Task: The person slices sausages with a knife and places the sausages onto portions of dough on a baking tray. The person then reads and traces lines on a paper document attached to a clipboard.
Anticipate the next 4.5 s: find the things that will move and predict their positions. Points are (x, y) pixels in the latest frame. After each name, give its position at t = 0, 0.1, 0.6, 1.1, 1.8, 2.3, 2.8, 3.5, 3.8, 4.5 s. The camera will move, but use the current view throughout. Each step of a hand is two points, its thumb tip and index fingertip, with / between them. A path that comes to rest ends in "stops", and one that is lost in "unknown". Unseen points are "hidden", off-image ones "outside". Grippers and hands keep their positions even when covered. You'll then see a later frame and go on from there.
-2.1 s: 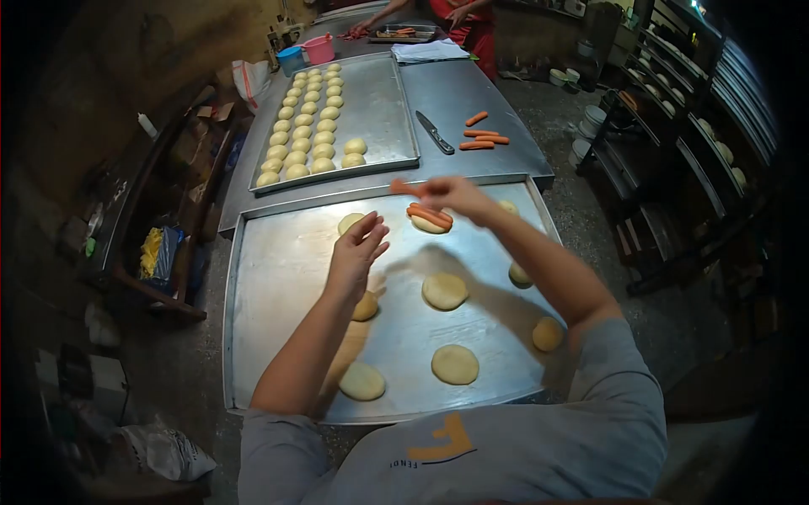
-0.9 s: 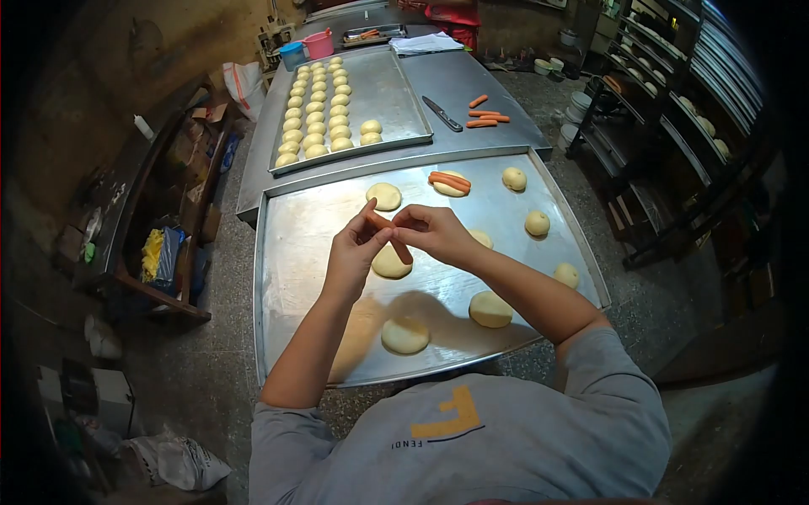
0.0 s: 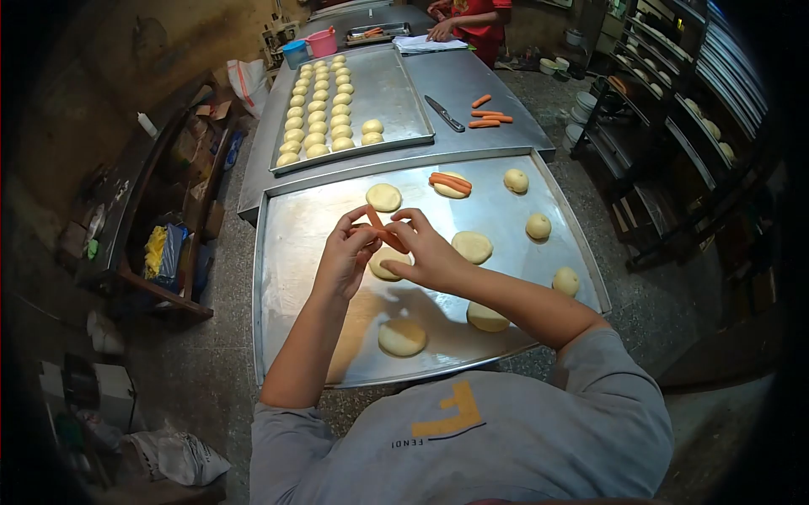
orange sausage: (384, 234) (383, 231) (381, 216) (379, 161) (384, 189) (386, 193) stops
orange sausage: (484, 124) (484, 124) (484, 124) (484, 124) (484, 124) (484, 124) (484, 124) (481, 128) (423, 155) (471, 230)
left hand: (378, 235)/(374, 208) (378, 241)/(372, 214) (379, 220)/(370, 202) (369, 154)/(365, 142) (370, 179)/(370, 171) (371, 191)/(377, 181) (379, 198)/(384, 187) (330, 209)/(333, 194) (384, 208)/(374, 189) (470, 231)/(471, 222)
right hand: (396, 245)/(392, 236) (394, 252)/(392, 242) (384, 232)/(389, 228) (385, 164)/(383, 164) (388, 188)/(388, 187) (391, 197)/(395, 193) (388, 197)/(386, 192) (486, 123)/(482, 120) (436, 168)/(432, 166) (478, 244)/(471, 237)

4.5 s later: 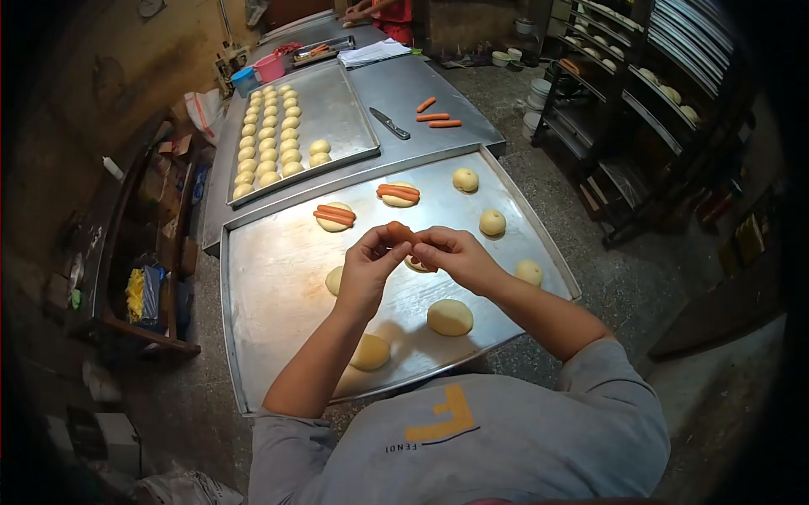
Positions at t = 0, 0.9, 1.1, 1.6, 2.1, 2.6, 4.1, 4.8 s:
orange sausage: (407, 241) (409, 263) (420, 264) (438, 292) (436, 218) (424, 243) (427, 251) (424, 253)
orange sausage: (445, 124) (445, 124) (445, 124) (445, 124) (445, 124) (445, 124) (445, 124) (421, 139)
left hand: (404, 243)/(405, 233) (409, 275)/(411, 268) (415, 270)/(418, 264) (429, 288)/(426, 265) (421, 222)/(417, 202) (410, 231)/(409, 228) (430, 267)/(431, 250) (354, 260)/(353, 244)
right hand: (415, 254)/(409, 247) (421, 279)/(413, 254) (432, 274)/(423, 251) (440, 292)/(432, 279) (444, 232)/(446, 225) (438, 245)/(436, 243) (455, 138)/(449, 130) (423, 153)/(419, 151)

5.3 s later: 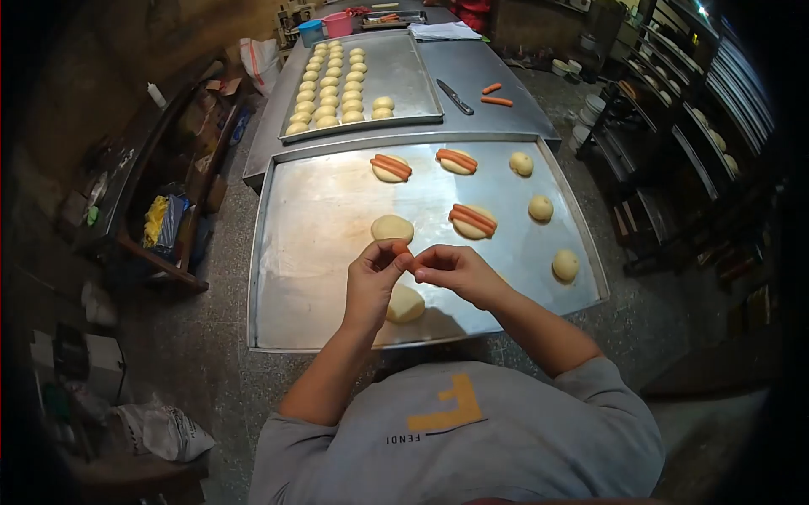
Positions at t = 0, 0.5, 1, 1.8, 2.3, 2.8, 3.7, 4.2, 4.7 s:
orange sausage: (408, 261) (388, 292) (392, 206) (397, 231) stops
orange sausage: (497, 101) (497, 101) (497, 101) (497, 101) (497, 101) (492, 103) (452, 326) (457, 341) (513, 277)
left hand: (412, 261)/(408, 237) (398, 300)/(396, 271) (372, 192)/(373, 181) (392, 230)/(395, 223) (352, 221)/(353, 209) (311, 316)/(307, 304) (459, 338)/(461, 313) (455, 345)/(460, 326) (498, 267)/(501, 258)
right hand: (419, 273)/(416, 266) (396, 310)/(403, 301) (407, 221)/(406, 212) (402, 236)/(400, 228) (499, 123)/(501, 114) (499, 102)/(500, 100) (458, 350)/(461, 334) (463, 360)/(468, 350) (520, 291)/(519, 285)

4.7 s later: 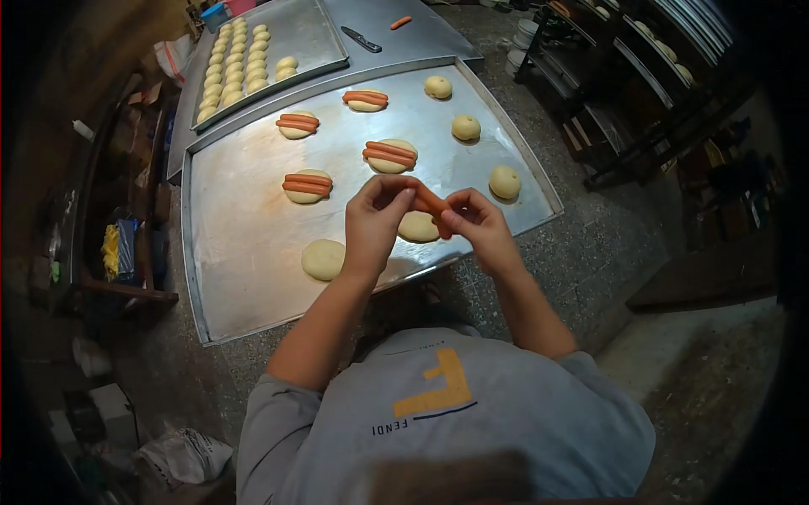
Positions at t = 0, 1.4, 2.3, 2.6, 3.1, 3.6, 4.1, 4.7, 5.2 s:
orange sausage: (431, 205) (424, 224) (418, 219) stops
orange sausage: (401, 23) (401, 23) (401, 23) (390, 21) (361, 16) (362, 253) (341, 313) (316, 334) (314, 285)
left hand: (409, 196)/(410, 185) (419, 223)/(427, 210) (310, 237)/(306, 219) (256, 309)/(246, 292) (304, 186)/(279, 176) (366, 257)/(350, 235) (349, 322)/(337, 307) (330, 340)/(315, 335) (303, 292)/(295, 278)
right hand: (443, 219)/(442, 212) (434, 229)/(430, 217) (412, 35)/(405, 33) (390, 30)/(387, 29) (369, 12)/(355, 11) (375, 266)/(379, 259) (349, 326)/(348, 312) (331, 346)/(330, 334) (328, 295)/(328, 286)

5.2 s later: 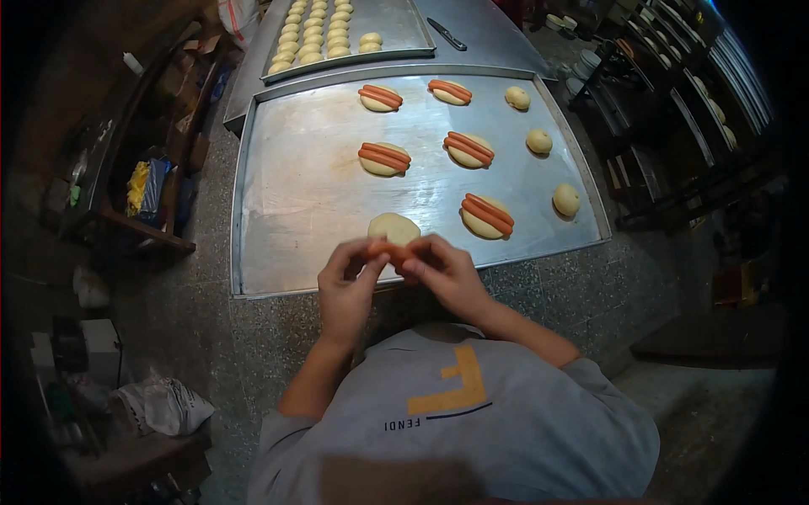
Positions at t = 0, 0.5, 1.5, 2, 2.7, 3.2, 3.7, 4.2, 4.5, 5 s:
orange sausage: (393, 254) (390, 227) (394, 233) stops
left hand: (386, 258)/(380, 241) (369, 216)/(368, 207) (504, 275)/(514, 262) (685, 278)/(687, 276) (674, 173)/(673, 173) (630, 126)/(620, 113) (589, 130)/(573, 129) (621, 52)/(614, 54) (625, 26)/(622, 27) (638, 35)/(636, 35)
right hand: (408, 265)/(407, 257) (403, 231)/(407, 220) (622, 251)/(616, 231) unknown

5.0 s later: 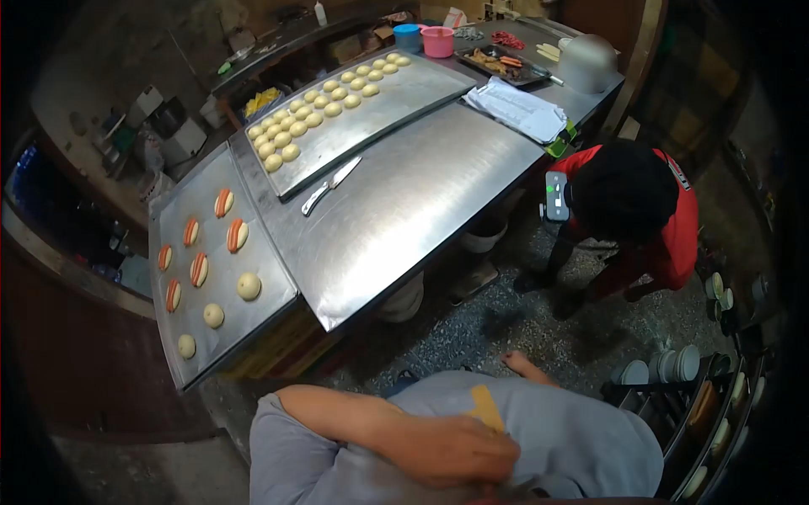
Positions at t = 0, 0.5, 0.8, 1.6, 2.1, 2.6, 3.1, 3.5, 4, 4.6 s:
left hand: (485, 483)/(488, 475) (407, 443)/(423, 437) (531, 419)/(548, 371) (514, 454)/outside unknown
right hand: (477, 384)/(472, 385) (432, 352)/(428, 355) (436, 215)/(432, 221) (543, 84)/(552, 89) unknown

